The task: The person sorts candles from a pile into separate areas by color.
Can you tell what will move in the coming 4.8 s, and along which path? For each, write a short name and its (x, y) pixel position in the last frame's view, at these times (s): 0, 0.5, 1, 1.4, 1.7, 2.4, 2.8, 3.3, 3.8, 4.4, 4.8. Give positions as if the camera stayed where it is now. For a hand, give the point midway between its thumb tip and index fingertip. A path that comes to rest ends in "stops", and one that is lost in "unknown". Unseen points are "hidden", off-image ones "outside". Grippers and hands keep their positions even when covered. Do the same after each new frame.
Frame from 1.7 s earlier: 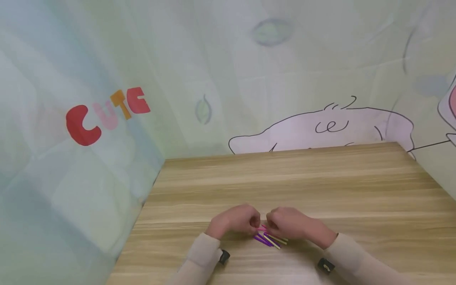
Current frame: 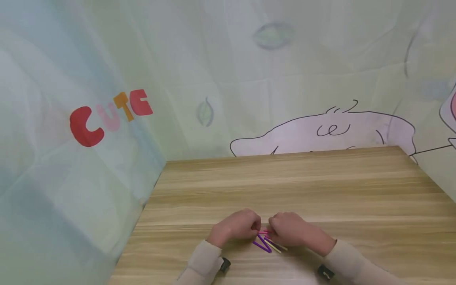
pink candle: (270, 232) (270, 232) (270, 225) (273, 213) (275, 207) (270, 197) (274, 195) (273, 191) stops
right hand: (264, 232) (265, 231) (264, 226) (265, 215) (267, 208) (262, 198) (265, 194) (266, 191) (265, 190) (266, 190) (267, 194)

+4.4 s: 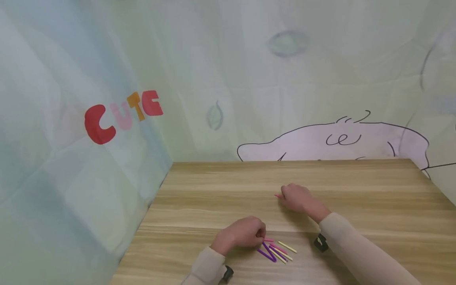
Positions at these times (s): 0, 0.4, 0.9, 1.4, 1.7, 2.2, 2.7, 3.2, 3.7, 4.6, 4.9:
pink candle: (266, 241) (266, 241) (267, 240) (267, 240) (266, 241) (267, 240) (267, 240) (268, 239) (270, 233) (276, 211) (277, 206)
left hand: (252, 238) (251, 238) (251, 238) (252, 238) (251, 238) (252, 237) (253, 238) (253, 238) (257, 232) (262, 210) (264, 205)
right hand: (273, 196) (273, 201) (272, 212) (273, 226) (274, 236) (276, 242) (278, 244) stops

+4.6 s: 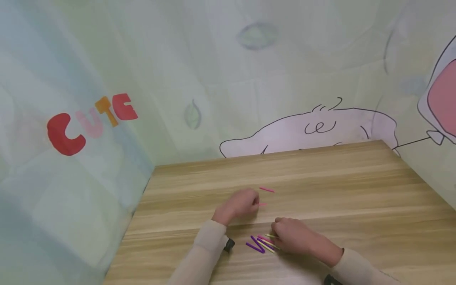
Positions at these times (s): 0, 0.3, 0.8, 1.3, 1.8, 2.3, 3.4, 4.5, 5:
pink candle: (261, 205) (261, 200) (264, 197) stops
left hand: (248, 205) (249, 200) (253, 196) (254, 194) (252, 193) (253, 192) (242, 210) (246, 234) (243, 236)

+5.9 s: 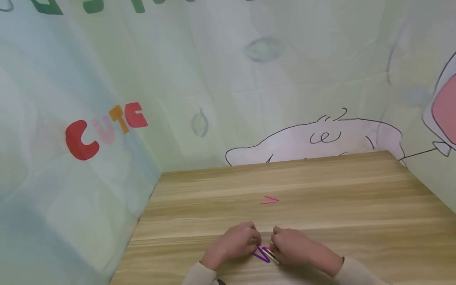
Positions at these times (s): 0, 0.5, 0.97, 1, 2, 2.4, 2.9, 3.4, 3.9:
purple candle: (263, 253) (263, 252) (258, 249) (257, 248) (228, 227) stops
left hand: (250, 244) (250, 245) (243, 243) (242, 243) (213, 228) (211, 228) (211, 228) (211, 229) (223, 226)

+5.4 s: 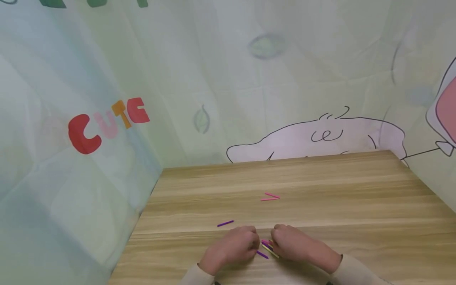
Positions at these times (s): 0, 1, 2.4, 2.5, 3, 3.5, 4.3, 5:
pink candle: (269, 245) (269, 244) (269, 238) (268, 235) (272, 228) (275, 218) (278, 211) (279, 206)
right hand: (265, 244) (265, 243) (264, 239) (264, 237) (267, 230) (269, 220) (272, 212) (273, 208)

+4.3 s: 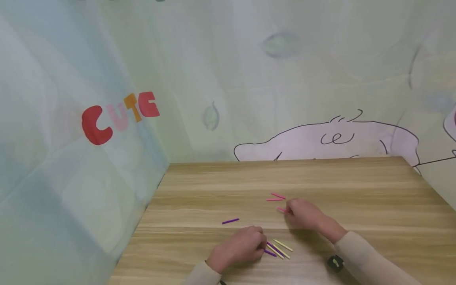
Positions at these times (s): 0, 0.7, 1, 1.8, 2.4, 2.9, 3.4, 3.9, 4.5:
pink candle: (285, 211) (286, 206) (287, 205) stops
right hand: (279, 213) (279, 208) (279, 207) (280, 205) (281, 204) (282, 203) (281, 205) (280, 213) (278, 223)

